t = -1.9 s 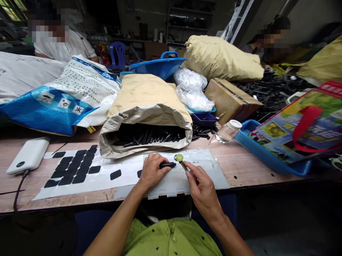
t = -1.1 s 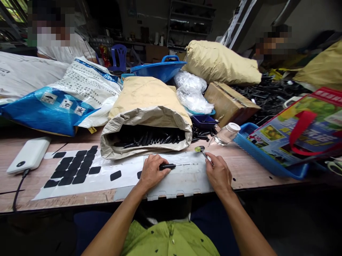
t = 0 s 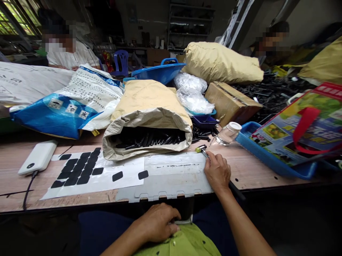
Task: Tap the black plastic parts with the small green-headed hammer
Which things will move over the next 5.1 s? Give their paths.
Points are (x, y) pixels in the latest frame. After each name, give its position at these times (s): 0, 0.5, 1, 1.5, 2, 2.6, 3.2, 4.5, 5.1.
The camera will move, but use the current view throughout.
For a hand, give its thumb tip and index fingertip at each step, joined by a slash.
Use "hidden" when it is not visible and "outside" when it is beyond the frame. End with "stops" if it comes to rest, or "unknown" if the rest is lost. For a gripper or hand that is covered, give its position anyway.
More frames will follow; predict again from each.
small green-headed hammer: (205, 154) (206, 154) (206, 154) (206, 154) (185, 165) (177, 171) (205, 156) stops
black plastic part: hidden hidden (151, 143) (172, 166) (171, 166) (167, 166) (172, 166) hidden hidden
left hand: (179, 229)/(182, 219) (146, 142)/(145, 141) (152, 146)/(151, 142) (170, 169)/(171, 165) (171, 168)/(172, 165) (171, 169)/(171, 166) (169, 168)/(171, 165) (155, 139)/(151, 136) (172, 168)/(171, 165)
right hand: (209, 159)/(208, 152) (209, 159)/(207, 152) (209, 159)/(207, 152) (209, 159)/(207, 152) (191, 171)/(184, 161) (183, 175)/(176, 166) (209, 162)/(207, 155) stops

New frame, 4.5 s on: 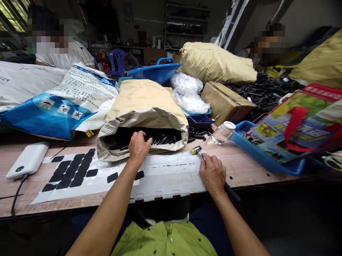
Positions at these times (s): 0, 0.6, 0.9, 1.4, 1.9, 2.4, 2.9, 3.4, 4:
small green-headed hammer: (200, 156) (200, 156) (202, 151) (179, 170) (184, 162) (201, 154) stops
black plastic part: hidden (166, 165) (166, 166) (165, 167) (166, 166) (166, 166) (181, 220) hidden hidden
left hand: (151, 139)/(146, 136) (168, 168)/(167, 164) (168, 167)/(167, 164) (168, 168)/(167, 164) (167, 169)/(167, 165) (167, 168)/(166, 165) (182, 226)/(181, 221) (177, 205)/(178, 206) (141, 141)/(137, 140)
right hand: (204, 161)/(203, 154) (204, 161)/(202, 155) (205, 158)/(201, 150) (185, 175)/(179, 165) (188, 167)/(184, 159) (204, 159)/(203, 153) stops

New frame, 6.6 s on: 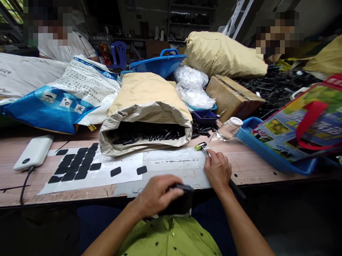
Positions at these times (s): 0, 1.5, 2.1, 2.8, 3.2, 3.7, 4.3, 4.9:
small green-headed hammer: (205, 152) (206, 152) (208, 150) (185, 165) (185, 165) (182, 164) (203, 154) (204, 155)
left hand: (181, 189)/(184, 187) (163, 162)/(163, 162) (171, 164)/(172, 161) (172, 164)/(171, 161) (172, 164)/(172, 161) (172, 164)/(171, 161) (169, 165)/(171, 161) (174, 216)/(177, 209)
right hand: (208, 157)/(208, 151) (209, 157)/(208, 151) (211, 156)/(208, 148) (190, 171)/(183, 162) (190, 170)/(184, 161) (188, 168)/(182, 160) (207, 159)/(205, 153) (207, 160)/(206, 153)

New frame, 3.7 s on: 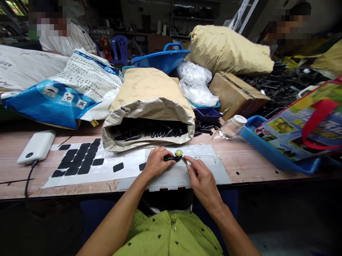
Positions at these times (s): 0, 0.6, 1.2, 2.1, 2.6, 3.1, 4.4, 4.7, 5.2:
small green-headed hammer: (184, 161) (205, 152) (206, 152) (206, 152) (206, 153) (195, 155) (206, 150) stops
black plastic part: hidden hidden hidden (135, 138) (173, 160) (171, 160) (172, 160) (173, 160) hidden
left hand: (173, 161)/(173, 158) (170, 162)/(173, 158) (176, 211)/(179, 205) (137, 138)/(134, 138) (175, 162)/(173, 159) (174, 162)/(173, 159) (174, 162)/(173, 159) (176, 161)/(174, 160) (175, 211)/(175, 204)
right hand: (190, 165)/(184, 157) (209, 157)/(207, 150) (209, 157)/(208, 150) (210, 157)/(208, 150) (210, 157)/(208, 150) (201, 159)/(196, 150) (210, 154)/(208, 149) stops

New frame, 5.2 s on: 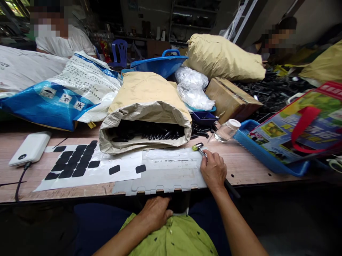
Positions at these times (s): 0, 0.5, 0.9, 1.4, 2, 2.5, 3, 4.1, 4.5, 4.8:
small green-headed hammer: (202, 152) (203, 153) (203, 153) (203, 153) (203, 152) (203, 153) (206, 149) (180, 165) (203, 153) (202, 151)
black plastic part: hidden hidden hidden (143, 138) (157, 147) (169, 163) stops
left hand: (172, 213)/(172, 206) (132, 137)/(127, 132) (136, 138)/(127, 133) (143, 140)/(144, 132) (160, 148)/(161, 139) (170, 166)/(172, 157) (170, 166)/(171, 162) stops
right hand: (205, 157)/(205, 151) (205, 157)/(205, 151) (205, 157)/(205, 151) (205, 157)/(205, 152) (205, 157)/(205, 151) (205, 157)/(205, 152) (209, 154)/(208, 147) (185, 169)/(179, 161) (206, 157)/(204, 151) (204, 155)/(204, 149)

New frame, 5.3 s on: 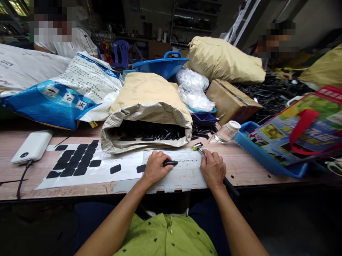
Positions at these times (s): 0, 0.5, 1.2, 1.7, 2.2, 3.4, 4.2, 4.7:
small green-headed hammer: (202, 152) (202, 152) (202, 153) (202, 152) (202, 153) (197, 153) (181, 164) (204, 153)
left hand: (171, 165)/(172, 163) (175, 168)/(176, 167) (172, 213)/(178, 205) (155, 136)/(156, 136) (151, 138)/(151, 137) (172, 163)/(172, 160) (171, 163)/(172, 157) (171, 163)/(171, 160)
right hand: (205, 156)/(204, 151) (204, 156)/(204, 150) (204, 156)/(204, 151) (204, 156)/(204, 150) (204, 156)/(204, 151) (201, 158)/(197, 151) (185, 170)/(179, 161) (207, 157)/(205, 151)

